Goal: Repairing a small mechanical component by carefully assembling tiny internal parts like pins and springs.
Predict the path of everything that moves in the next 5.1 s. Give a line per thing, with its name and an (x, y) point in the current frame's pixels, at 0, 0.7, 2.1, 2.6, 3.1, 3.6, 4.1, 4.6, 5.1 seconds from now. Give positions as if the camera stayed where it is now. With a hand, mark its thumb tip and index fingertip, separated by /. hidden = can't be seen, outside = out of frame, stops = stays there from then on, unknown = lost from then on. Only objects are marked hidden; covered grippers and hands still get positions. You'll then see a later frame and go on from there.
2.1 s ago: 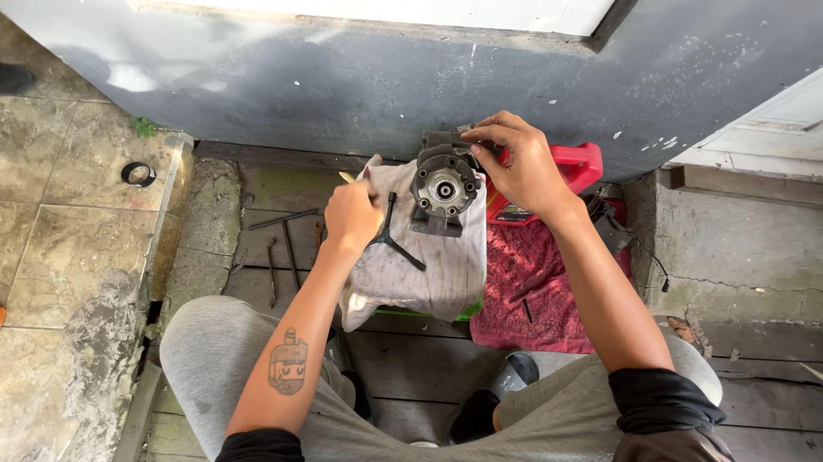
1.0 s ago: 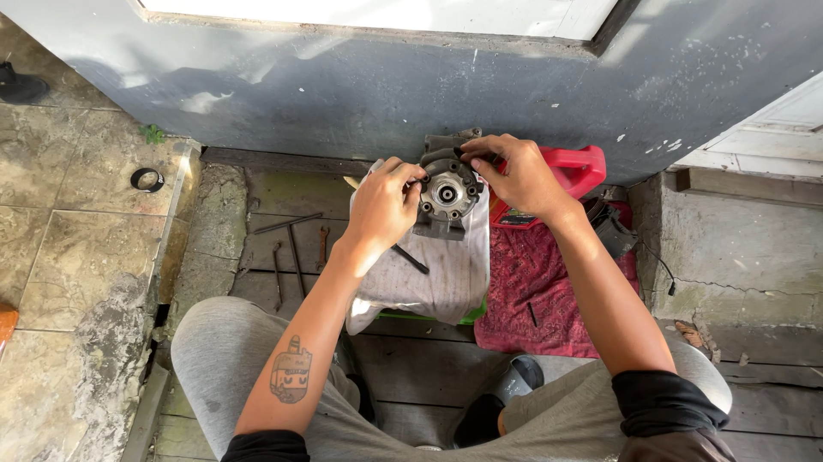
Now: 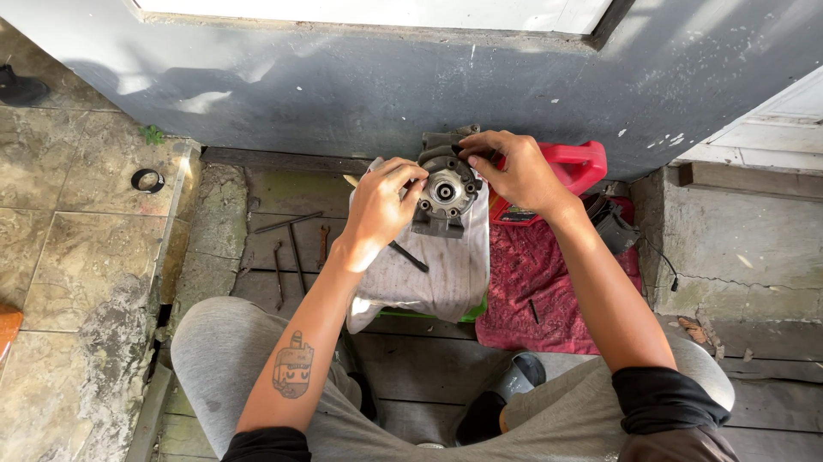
small thin metal ring washer: hidden (451, 165) (475, 160) (465, 167) (458, 166) (462, 169) (462, 172) (467, 169) (471, 175)
left hand: (421, 182)/(427, 180) (448, 171)/(413, 161) (416, 169)/(414, 151) (455, 176)/(459, 164) (447, 169)/(453, 168) (456, 173)/(460, 171) (455, 174)/(460, 180) (462, 180)/(457, 176) (465, 184)/(462, 180)
right hand: (472, 164)/(463, 148) (456, 181)/(457, 167) (481, 170)/(480, 148) (466, 178)/(474, 153) (464, 176)/(463, 169) (463, 182)/(467, 178) (458, 181)/(461, 173) (472, 171)/(467, 170) (470, 176)/(469, 185)

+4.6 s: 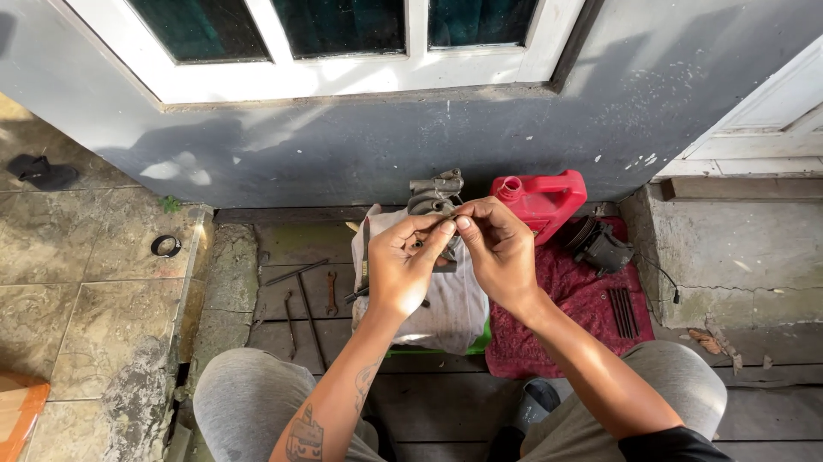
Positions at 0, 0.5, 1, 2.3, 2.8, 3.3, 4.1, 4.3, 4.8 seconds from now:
left hand: (451, 227)/(447, 224) (453, 231)/(451, 227) (448, 231)/(445, 217) (440, 225)/(442, 225) (447, 232)/(448, 223) (432, 226)/(435, 221) (440, 224)/(442, 219) (447, 232)/(449, 223) (425, 224)/(427, 216)
right hand: (458, 220)/(454, 219) (457, 224)/(457, 232) (464, 229)/(460, 218) (459, 226)/(456, 215) (459, 234)/(470, 205) (458, 230)/(484, 200) (446, 231)/(449, 227) (454, 233)/(459, 236) (456, 234)/(462, 236)

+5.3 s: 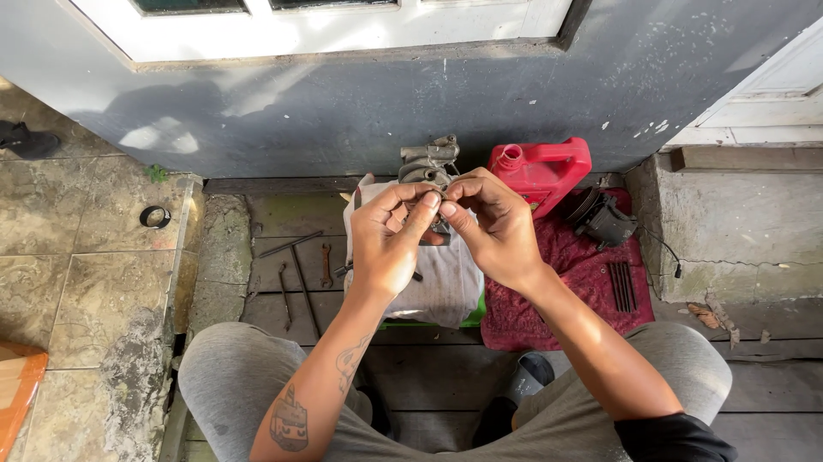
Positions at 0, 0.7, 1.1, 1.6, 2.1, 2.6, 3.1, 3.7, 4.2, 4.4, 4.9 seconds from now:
small thin metal ring washer: (441, 196) (438, 205) (447, 199) (444, 201) (459, 201) (446, 195) (452, 194) (446, 199) (445, 194) (441, 193) (445, 205)
left hand: (433, 198)/(437, 193) (425, 195)/(428, 193) (441, 204)/(442, 196) (424, 195)/(427, 191) (454, 205)/(455, 198) (435, 201)/(443, 202) (446, 201)/(447, 196) (421, 194)/(430, 191) (441, 199)/(443, 193) (432, 196)/(438, 194) (401, 180)/(406, 179)
right hand: (442, 204)/(446, 206) (443, 210)/(449, 218) (450, 207)/(456, 211) (449, 209)/(455, 211) (466, 218)/(470, 210) (450, 207)/(454, 200) (457, 198)/(457, 194) (449, 205)/(450, 200) (451, 202)/(448, 195) (440, 206)/(441, 199) (449, 209)/(451, 215)

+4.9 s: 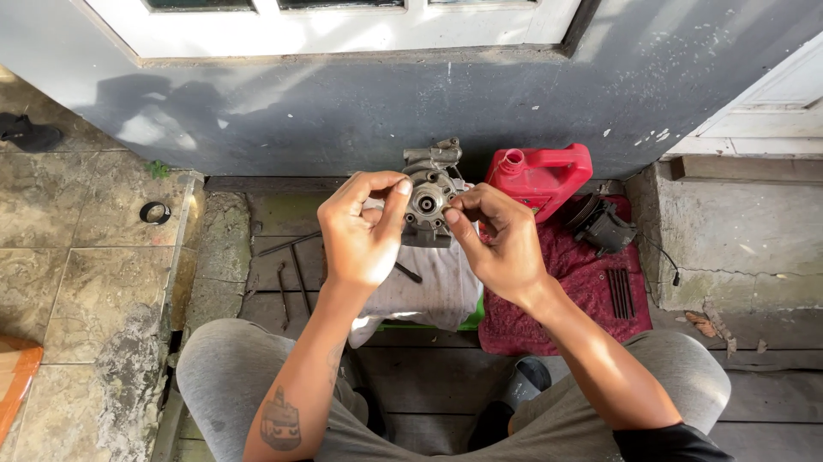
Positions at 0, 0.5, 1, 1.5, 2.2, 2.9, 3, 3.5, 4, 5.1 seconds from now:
small thin metal ring washer: (446, 208) (446, 200) (447, 216) (448, 206) (437, 229) (453, 201) (452, 199) (446, 202) (471, 186) (464, 196)
left hand: (404, 182)/(408, 181) (438, 203)/(442, 199) (416, 192)/(421, 186) (438, 213)/(442, 201) (409, 193)/(413, 182) (445, 215)/(441, 203) (443, 212)/(441, 202) (439, 205)/(444, 194) (425, 195)/(426, 178) (397, 179)/(395, 171)
right hand: (450, 211)/(453, 217) (448, 209)/(451, 210) (450, 218)/(455, 222) (453, 217)/(461, 207) (438, 235)/(450, 215) (459, 205)/(458, 193) (458, 201)/(459, 193) (448, 212)/(452, 202) (477, 187)/(473, 176) (470, 193)/(466, 191)

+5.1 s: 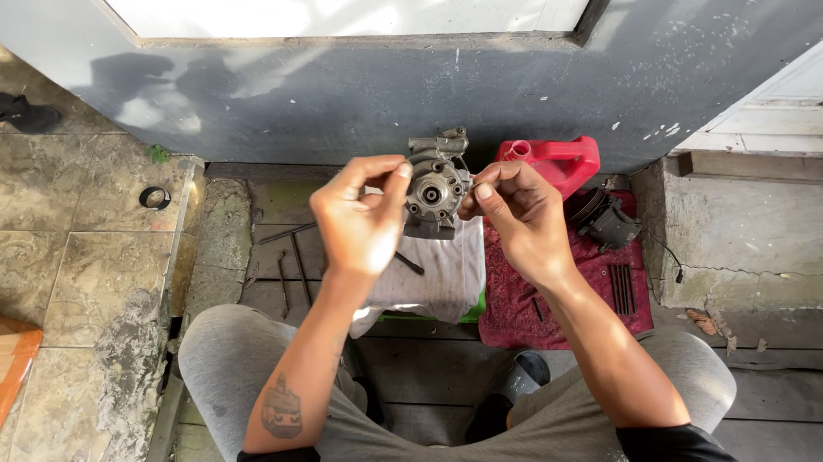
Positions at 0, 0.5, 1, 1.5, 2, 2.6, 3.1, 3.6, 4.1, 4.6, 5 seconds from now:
small thin metal ring washer: (473, 187) (462, 190) (456, 196) (471, 189) (463, 195) (459, 200) (460, 194) (446, 218) (455, 197) stops
left hand: (406, 169)/(404, 161) (447, 199)/(445, 184) (450, 198)/(451, 189) (447, 193)/(444, 182) (457, 205)/(455, 190) (431, 183)/(425, 158) (458, 197)/(453, 177) (418, 188)/(395, 188) (449, 202)/(424, 200) (449, 202)/(419, 208) (446, 204)/(412, 210)
right hand: (480, 184)/(476, 182) (464, 194)/(471, 178) (459, 202)/(457, 195) (471, 193)/(470, 184) (467, 199)/(466, 193) (462, 202)/(458, 199) (458, 201)/(454, 181) (450, 227)/(459, 208) (455, 206)/(458, 187) (463, 202)/(464, 193) (455, 207)/(454, 205)

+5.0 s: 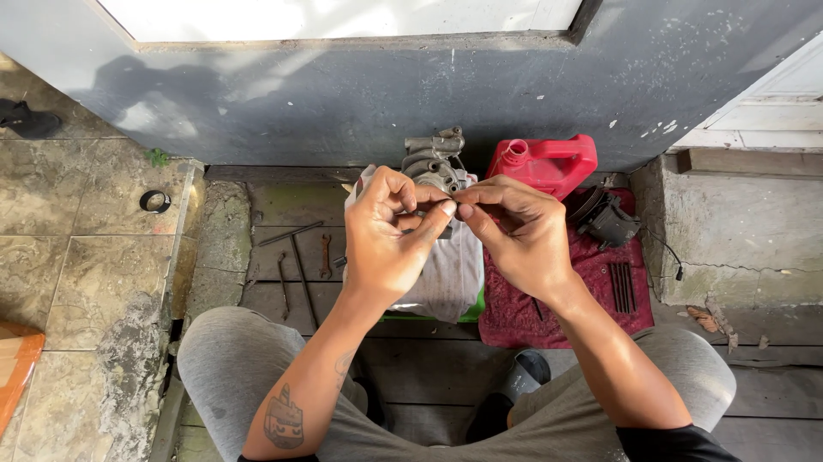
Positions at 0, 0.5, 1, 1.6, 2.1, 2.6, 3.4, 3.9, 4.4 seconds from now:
small thin metal ring washer: (455, 201) (460, 200) (457, 198) (461, 192) (457, 198) (457, 205) (517, 176) (574, 159) (689, 189)
left hand: (448, 205)/(414, 211) (450, 203)/(407, 211) (451, 202)/(409, 221) (448, 200)/(406, 211) (449, 201)/(406, 218) (451, 202)/(410, 224) (375, 210)/(370, 202) (380, 208)/(374, 200) (369, 180)/(358, 176)
right hand: (457, 207)/(456, 206) (465, 203)/(458, 201) (462, 205)/(461, 197) (466, 191)/(461, 187) (461, 204)/(463, 184) (461, 215)/(492, 188) (522, 178)/(522, 168) (566, 169)/(580, 154) (690, 201)/(695, 184)

